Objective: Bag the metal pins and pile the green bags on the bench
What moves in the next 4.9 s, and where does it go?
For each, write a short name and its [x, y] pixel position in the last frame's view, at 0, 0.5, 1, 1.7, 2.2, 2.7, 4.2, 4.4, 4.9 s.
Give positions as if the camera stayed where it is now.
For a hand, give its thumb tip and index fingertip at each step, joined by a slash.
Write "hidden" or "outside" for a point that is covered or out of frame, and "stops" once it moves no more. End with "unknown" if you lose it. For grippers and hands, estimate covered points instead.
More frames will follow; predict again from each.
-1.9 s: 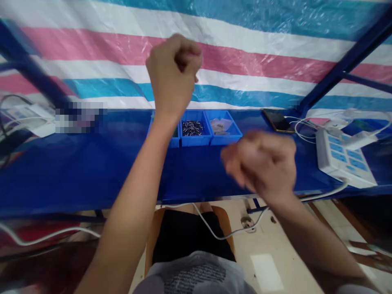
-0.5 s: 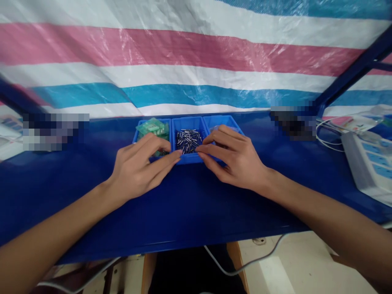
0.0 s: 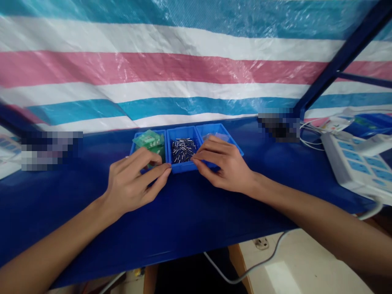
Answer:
left hand: [167, 166]/[170, 167] [165, 161]/[167, 166] [166, 160]/[167, 166] [167, 163]/[172, 162] [168, 163]/[173, 162] [170, 168]/[181, 161] [171, 167]/[185, 159] [169, 167]/[183, 159] [172, 168]/[179, 162]

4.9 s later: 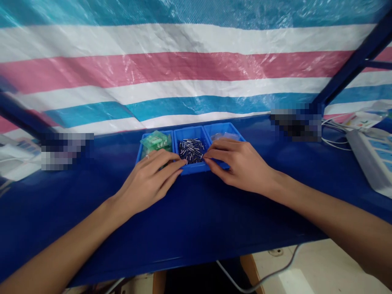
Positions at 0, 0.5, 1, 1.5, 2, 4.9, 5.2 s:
bunch of green pin bags: [156, 142] [156, 142] [156, 142] [156, 142] hidden [223, 173] [234, 161]
left hand: [179, 170]/[186, 163] [179, 171]/[186, 167] [133, 130]/[134, 126] unknown
right hand: [206, 158]/[203, 163] [208, 154]/[205, 160] [174, 143]/[169, 142] [140, 148]/[150, 152] [137, 154]/[146, 147] [218, 170]/[220, 156] [230, 155]/[230, 147]

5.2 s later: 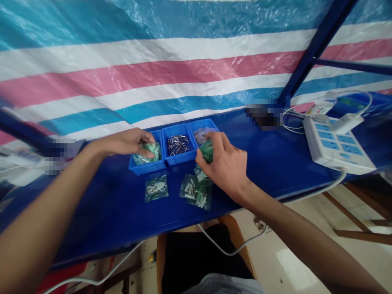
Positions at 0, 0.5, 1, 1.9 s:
bunch of green pin bags: [206, 150] [195, 161] [184, 183] [190, 185]
bunch of green pin bags: [147, 153] [129, 148] [150, 198] [157, 198]
left hand: [154, 157]/[152, 152] [135, 148]/[126, 137] [147, 193]/[142, 179] [167, 275]/[173, 261]
right hand: [201, 146]/[204, 140] [185, 160]/[184, 170] [186, 199]/[177, 196] [208, 245]/[203, 242]

